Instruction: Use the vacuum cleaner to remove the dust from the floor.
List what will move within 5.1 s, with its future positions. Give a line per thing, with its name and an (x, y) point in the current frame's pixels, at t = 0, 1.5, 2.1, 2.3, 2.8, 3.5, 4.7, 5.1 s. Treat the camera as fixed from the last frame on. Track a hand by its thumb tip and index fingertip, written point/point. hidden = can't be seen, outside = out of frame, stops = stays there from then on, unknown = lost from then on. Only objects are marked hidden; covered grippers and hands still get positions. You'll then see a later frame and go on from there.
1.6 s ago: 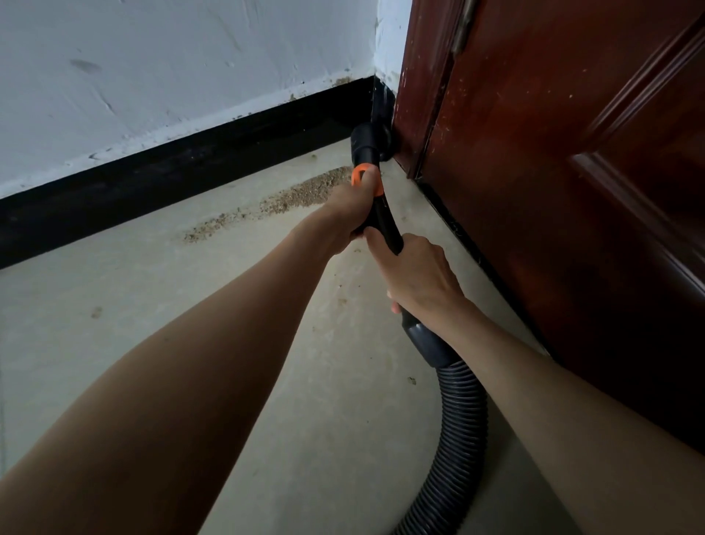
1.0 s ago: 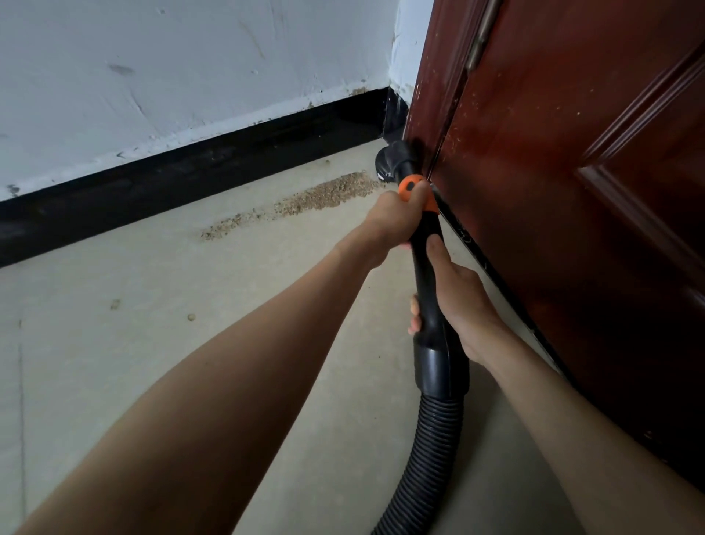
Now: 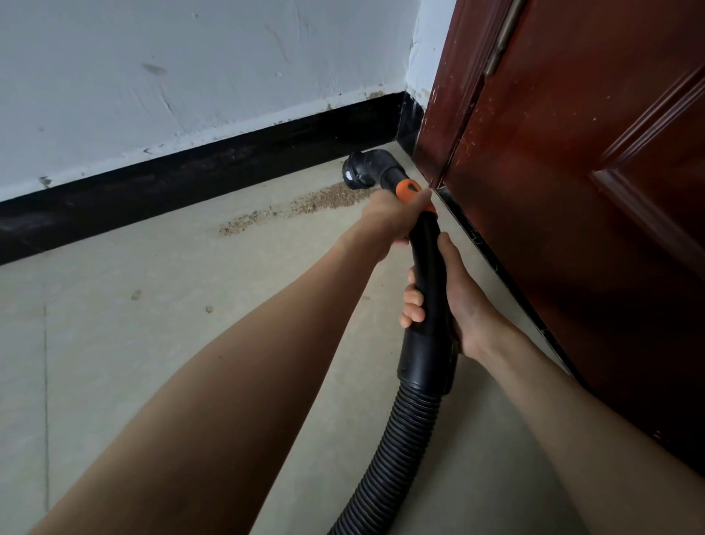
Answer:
black vacuum hose with orange-collared handle and nozzle: (430, 276) (446, 294) (400, 294) (384, 293) (403, 283) (391, 323) (311, 324) (282, 334)
left hand: (428, 189)/(411, 212) (442, 211)/(432, 234) (391, 210)/(386, 230) (372, 208)/(368, 227) (399, 196)/(393, 222) (382, 228)/(387, 253) (297, 225)/(306, 251) (263, 235)/(279, 260)
right hand: (434, 229)/(411, 281) (450, 252)/(431, 307) (398, 250)/(384, 308) (378, 248)/(368, 307) (397, 236)/(378, 294) (376, 279)/(366, 344) (291, 277)/(289, 344) (257, 287)/(259, 356)

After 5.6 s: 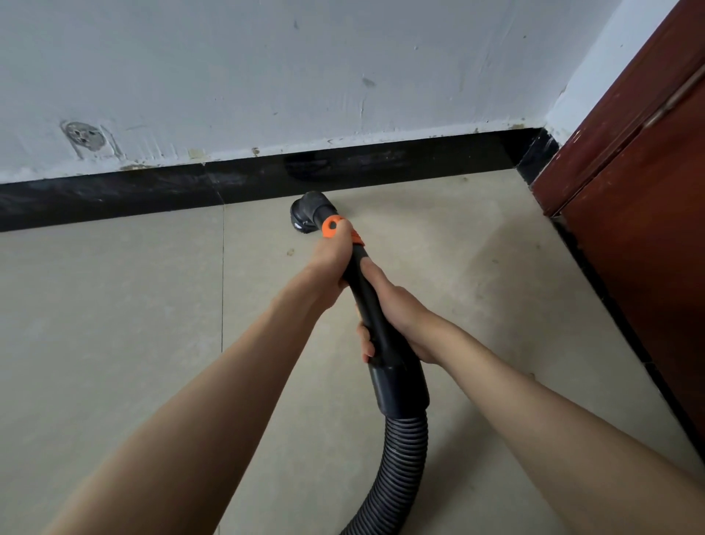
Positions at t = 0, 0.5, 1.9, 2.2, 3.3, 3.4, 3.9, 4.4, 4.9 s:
black vacuum hose with orange-collared handle and nozzle: (371, 309) (448, 366) (588, 453) outside (619, 501) (613, 475) (599, 367) (611, 279) hidden
left hand: (351, 226)/(358, 241) (432, 273)/(435, 300) (580, 337)/(568, 362) (606, 419)/(579, 433) (616, 375)/(591, 394) (613, 356)/(584, 372) (609, 285)/(599, 312) (620, 177)/(606, 209) unknown
right hand: (353, 263)/(354, 315) (434, 332)/(447, 387) (583, 401)/(580, 469) (622, 505)/outside (623, 446)/(611, 525) (619, 421)/(607, 496) (607, 318)/(581, 367) (610, 229)/(586, 283) unknown

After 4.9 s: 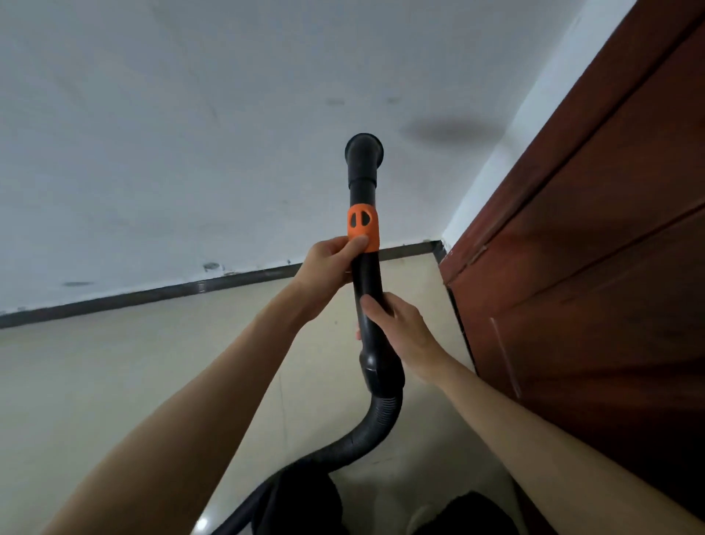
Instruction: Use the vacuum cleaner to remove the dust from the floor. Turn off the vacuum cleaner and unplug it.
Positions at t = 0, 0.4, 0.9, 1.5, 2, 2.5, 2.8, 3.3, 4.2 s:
black vacuum hose with orange-collared handle and nozzle: (369, 298) outside hidden hidden hidden hidden hidden hidden hidden
left hand: (365, 239)/(370, 258) outside unknown
right hand: (359, 299)/(358, 310) outside unknown

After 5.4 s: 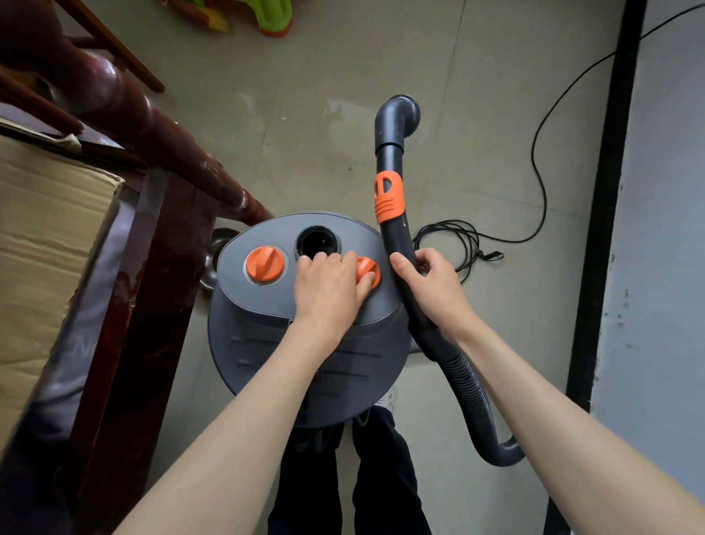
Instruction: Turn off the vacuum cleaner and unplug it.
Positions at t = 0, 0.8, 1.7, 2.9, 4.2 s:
black vacuum hose with orange-collared handle and nozzle: (411, 287) (397, 280) (395, 171) (298, 233) (257, 408)
left hand: (371, 262)/(346, 268) (352, 262)/(344, 244) (389, 254)/(365, 167) unknown
right hand: (391, 253)/(402, 265) (394, 264)/(403, 272) (606, 257)/(673, 173) unknown

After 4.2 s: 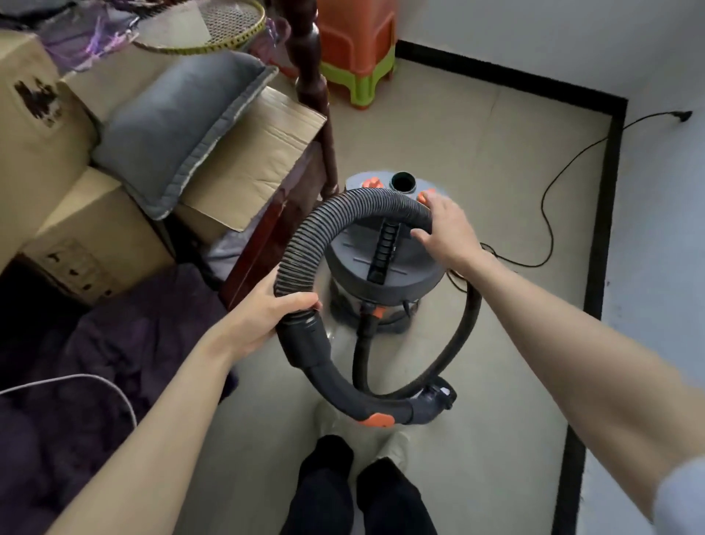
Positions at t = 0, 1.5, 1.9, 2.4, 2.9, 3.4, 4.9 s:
black vacuum hose with orange-collared handle and nozzle: (308, 347) (367, 318) (383, 325) (383, 328) (410, 330) stops
left hand: (323, 302)/(316, 281) (316, 306)/(309, 294) (360, 297)/(349, 287) (361, 297)/(347, 286) (389, 274)/(387, 247) outside outside
right hand: (411, 230)/(424, 195) (375, 309)/(386, 302) (376, 305)/(390, 302) (378, 305)/(393, 303) (440, 299)/(465, 275) outside outside

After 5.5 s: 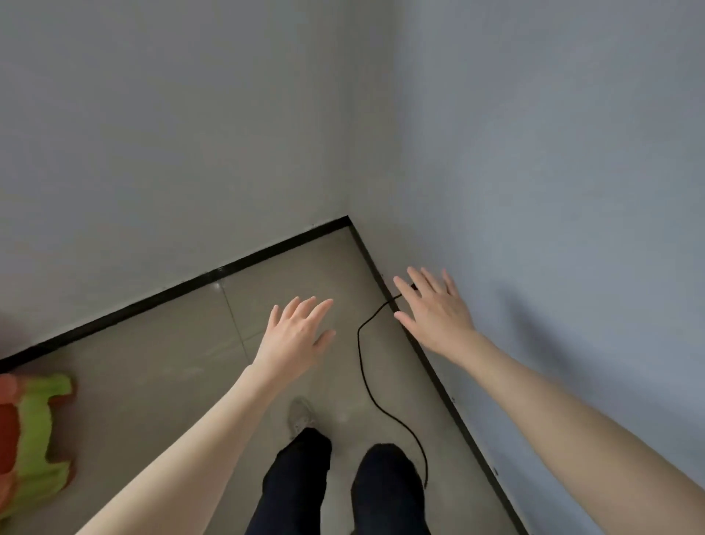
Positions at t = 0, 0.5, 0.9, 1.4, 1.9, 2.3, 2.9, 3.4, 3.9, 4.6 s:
black power cord with plug: (372, 399) (372, 399) (360, 323) (348, 327) (391, 349) (424, 437) outside outside (374, 522) (384, 515)
left hand: (331, 326)/(329, 293) (385, 305)/(386, 286) (415, 291)/(406, 290) (400, 296)/(392, 293) (427, 292)/(423, 303) (478, 323)/(456, 340) outside outside (377, 526)/(376, 529) outside
right hand: (395, 305)/(396, 268) (436, 305)/(431, 282) (442, 296)/(433, 274) (440, 295)/(434, 272) (383, 337)/(385, 330) (490, 427)/(478, 434) outside outside outside outside

